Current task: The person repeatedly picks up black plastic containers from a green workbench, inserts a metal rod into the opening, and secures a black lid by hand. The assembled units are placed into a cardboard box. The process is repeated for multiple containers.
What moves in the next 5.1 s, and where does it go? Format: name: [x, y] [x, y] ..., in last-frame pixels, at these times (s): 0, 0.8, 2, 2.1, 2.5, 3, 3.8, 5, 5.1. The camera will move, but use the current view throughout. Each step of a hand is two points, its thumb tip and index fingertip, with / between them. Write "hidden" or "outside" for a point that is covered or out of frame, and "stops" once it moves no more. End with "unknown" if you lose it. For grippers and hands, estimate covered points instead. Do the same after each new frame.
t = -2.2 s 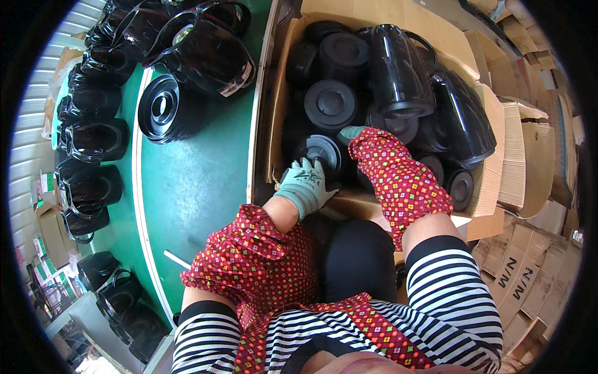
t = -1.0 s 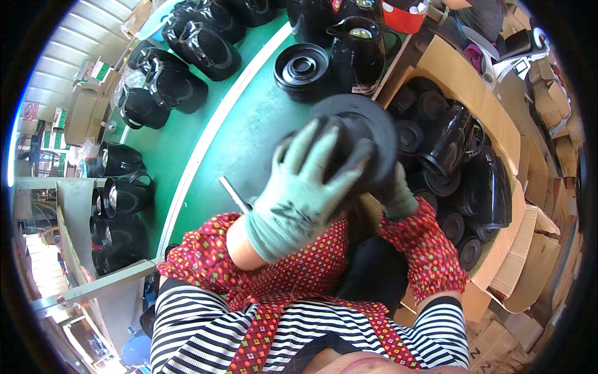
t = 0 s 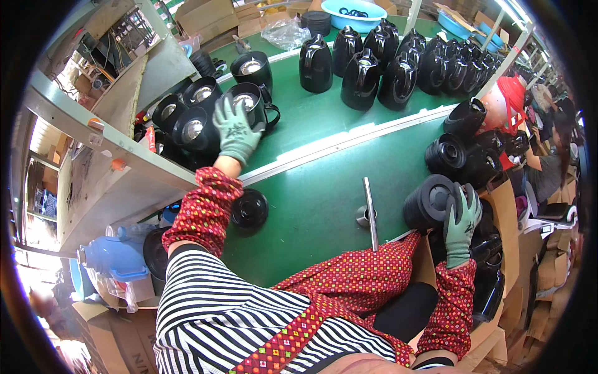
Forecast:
stack of black round lids: [430, 203] [416, 227] [434, 197] [435, 189] [437, 192] [427, 201] stops
glossy black thermos jug: [248, 107] [358, 243] [302, 252] [308, 249] [329, 240] [358, 253] [375, 283] [385, 293] [387, 295]
black round screw lid: hidden hidden hidden [436, 186] [423, 177] [405, 272] [421, 327] [438, 343] [439, 341]
left hand: [262, 126]/[245, 99] [306, 262]/[322, 242] [309, 247]/[316, 220] [313, 248]/[320, 221] [330, 247]/[336, 221] [353, 285]/[372, 257] [353, 274]/[365, 243] [370, 289]/[390, 263] [368, 290]/[389, 257]
right hand: [451, 204]/[458, 185] [376, 244]/[363, 223] [410, 217]/[423, 184] [420, 211]/[434, 176] [409, 198]/[424, 162] [368, 310]/[420, 248] [434, 340]/[445, 301] [402, 360]/[457, 316] [413, 361]/[463, 310]

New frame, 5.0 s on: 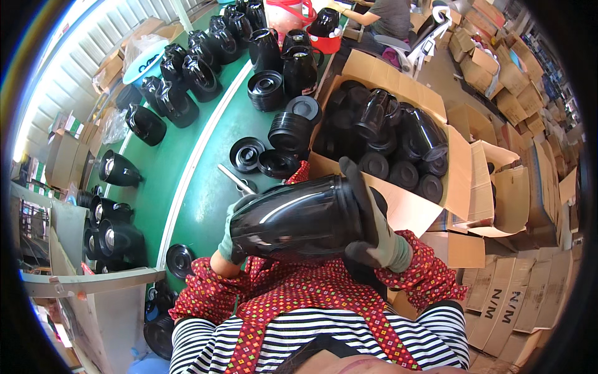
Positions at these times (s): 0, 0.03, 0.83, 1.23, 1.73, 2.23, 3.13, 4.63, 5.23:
glossy black thermos jug: [294, 220] [296, 219] [297, 232] [287, 233] [281, 238] [294, 236] [289, 228] [318, 240] [309, 249]
black round screw lid: [357, 209] [356, 207] [359, 224] [368, 238] [377, 223] [353, 231] [400, 211] [378, 225] [369, 236]
left hand: [281, 228]/[279, 197] [280, 230]/[272, 194] [264, 227]/[250, 197] [271, 242]/[249, 200] [280, 254]/[267, 219] [290, 259]/[280, 223] [286, 246]/[273, 211] [284, 239]/[262, 213] [273, 240]/[262, 215]
right hand: [340, 253]/[346, 172] [347, 245]/[352, 163] [361, 198]/[341, 181] [368, 271]/[353, 181] [381, 222]/[379, 167] [347, 255]/[349, 187] [391, 246]/[401, 171] [372, 183]/[333, 184] [366, 204]/[336, 196]

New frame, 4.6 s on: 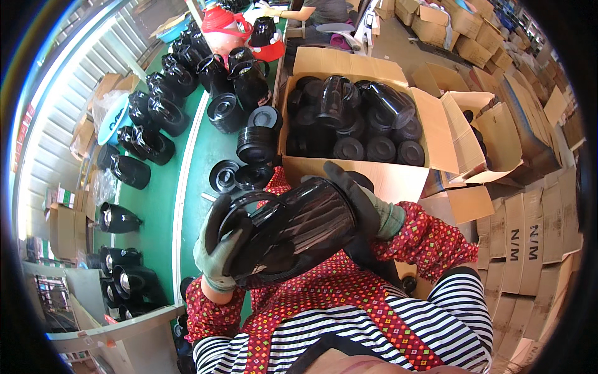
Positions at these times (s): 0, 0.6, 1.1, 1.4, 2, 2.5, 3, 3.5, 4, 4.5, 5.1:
glossy black thermos jug: [292, 230] [288, 240] [277, 240] [282, 252] [285, 224] [308, 211] [305, 219] [314, 238] [306, 222] stops
black round screw lid: [348, 201] [345, 215] [335, 212] [331, 238] [339, 212] [329, 208] [318, 204] [309, 201] [300, 197] stops
metal T-handle wrench: [209, 198] [209, 198] [209, 198] [209, 198] [209, 198] [209, 198] [209, 198] [209, 198] [222, 202] [271, 129] hidden
left hand: [266, 239]/[238, 220] [257, 242]/[239, 221] [247, 248]/[222, 220] [282, 246]/[284, 217] [246, 219]/[243, 199] [265, 251]/[255, 220] [316, 259]/[299, 226] [232, 226]/[216, 193] [212, 238]/[212, 219] [262, 185]/[272, 145] [316, 221]/[334, 199]
right hand: [331, 164]/[300, 177] [334, 186]/[307, 187] [334, 197]/[307, 174] [342, 288]/[305, 222] [331, 189]/[313, 177] [356, 178]/[325, 179] [353, 178]/[310, 184] [308, 205]/[305, 199] [320, 165]/[301, 188] [288, 170]/[281, 158] [303, 192]/[293, 178]

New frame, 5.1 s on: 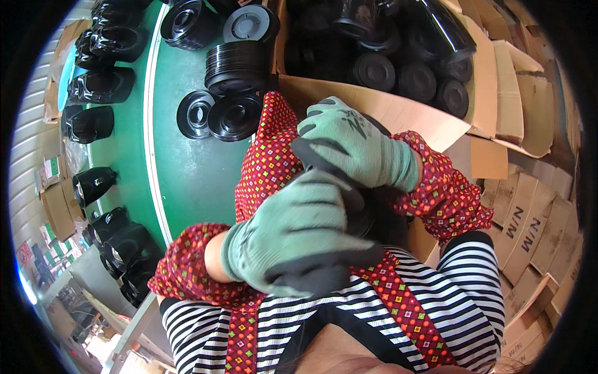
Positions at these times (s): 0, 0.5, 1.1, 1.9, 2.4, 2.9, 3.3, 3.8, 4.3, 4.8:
metal T-handle wrench: hidden hidden [309, 147] [318, 145] [300, 169] [284, 188] [282, 176] [280, 163] [285, 163] [301, 149]
left hand: [337, 284]/[372, 249] [356, 208]/[355, 116] [292, 145]/[310, 114] [301, 183]/[302, 151] [398, 173]/[396, 132] [392, 187]/[381, 151] [398, 203]/[390, 175] [396, 237]/[407, 200] [404, 208]/[389, 179] [358, 278]/[370, 253]
right hand: [313, 155]/[297, 134] [295, 159]/[286, 140] [320, 170]/[324, 135] [252, 101]/[232, 128] [249, 179]/[218, 179] [251, 208]/[218, 205] [263, 213]/[228, 204] [273, 186]/[246, 154] [252, 175]/[253, 182] [307, 155]/[292, 139]

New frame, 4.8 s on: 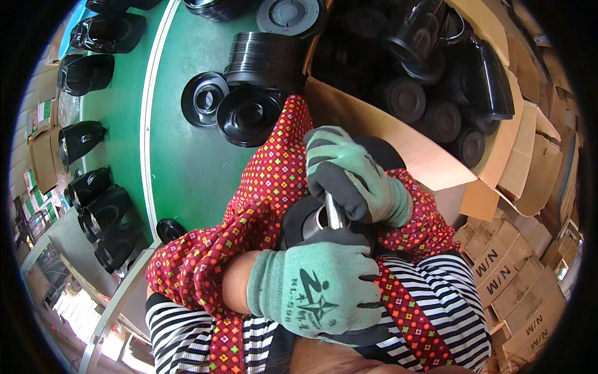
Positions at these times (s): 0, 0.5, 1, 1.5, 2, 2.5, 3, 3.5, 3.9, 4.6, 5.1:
glossy black thermos jug: [332, 234] [332, 234] [332, 234] [320, 250] [144, 136] [118, 67] [113, 73] stops
glossy black thermos jug: [81, 141] [81, 141] [81, 141] [81, 141] [81, 141] [81, 141] [81, 141] [75, 132] [80, 135] [208, 201] [251, 236]
black round screw lid: [318, 221] [318, 221] [318, 221] [340, 187] hidden hidden hidden hidden hidden hidden hidden
metal T-handle wrench: [333, 213] [339, 205] [239, 152] [210, 182] [200, 200] stops
left hand: [351, 329]/[366, 310] [302, 289]/[313, 266] [183, 187]/[200, 169] [215, 214]/[184, 196] [130, 194]/[133, 175] [108, 63]/[107, 80] [60, 144]/[68, 144] [68, 117]/[62, 133] [96, 127]/[81, 128] [171, 272]/[140, 264] [228, 229]/[244, 206]
right hand: [325, 192]/[315, 172] [340, 171]/[345, 153] [380, 150]/[365, 119] [335, 246]/[341, 208] [222, 83]/[217, 81] [138, 222]/[110, 198] [139, 272]/[121, 268] [144, 284]/[119, 270] [174, 227]/[163, 210] [202, 229]/[195, 186] [248, 259]/[219, 210]

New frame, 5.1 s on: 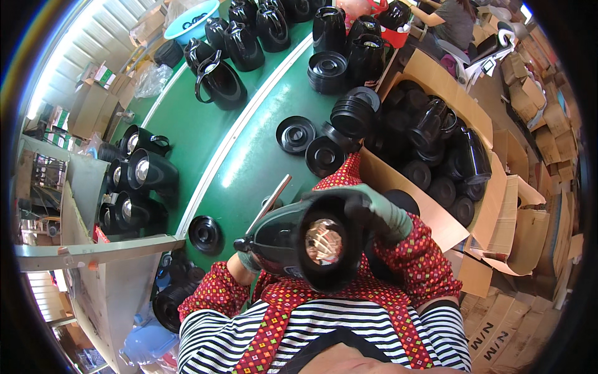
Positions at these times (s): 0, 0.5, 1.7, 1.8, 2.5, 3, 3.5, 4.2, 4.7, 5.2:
glossy black thermos jug: [304, 240] [256, 226] [321, 207] [321, 207] [327, 223] [328, 225] [335, 232] [324, 237] [327, 234] [328, 229]
black round screw lid: [339, 137] [340, 132] [390, 227] [395, 218] [400, 229] [417, 244] [420, 253] [419, 232] [403, 246] [390, 233]
left hand: [286, 229]/[302, 218] [245, 214]/[261, 203] [310, 209]/[318, 194] [310, 207]/[320, 194] [320, 232]/[326, 206] [306, 218]/[305, 195] [315, 223]/[312, 194] [302, 233]/[312, 215] [304, 236]/[320, 222] [312, 225]/[304, 195]
right hand: [335, 214]/[310, 190] [330, 143]/[320, 119] [392, 210]/[378, 188] [402, 211]/[390, 186] [392, 247]/[402, 190] [398, 258]/[407, 188] [436, 244]/[402, 190] [425, 238]/[409, 197] [398, 277]/[400, 206] [411, 219]/[389, 197]

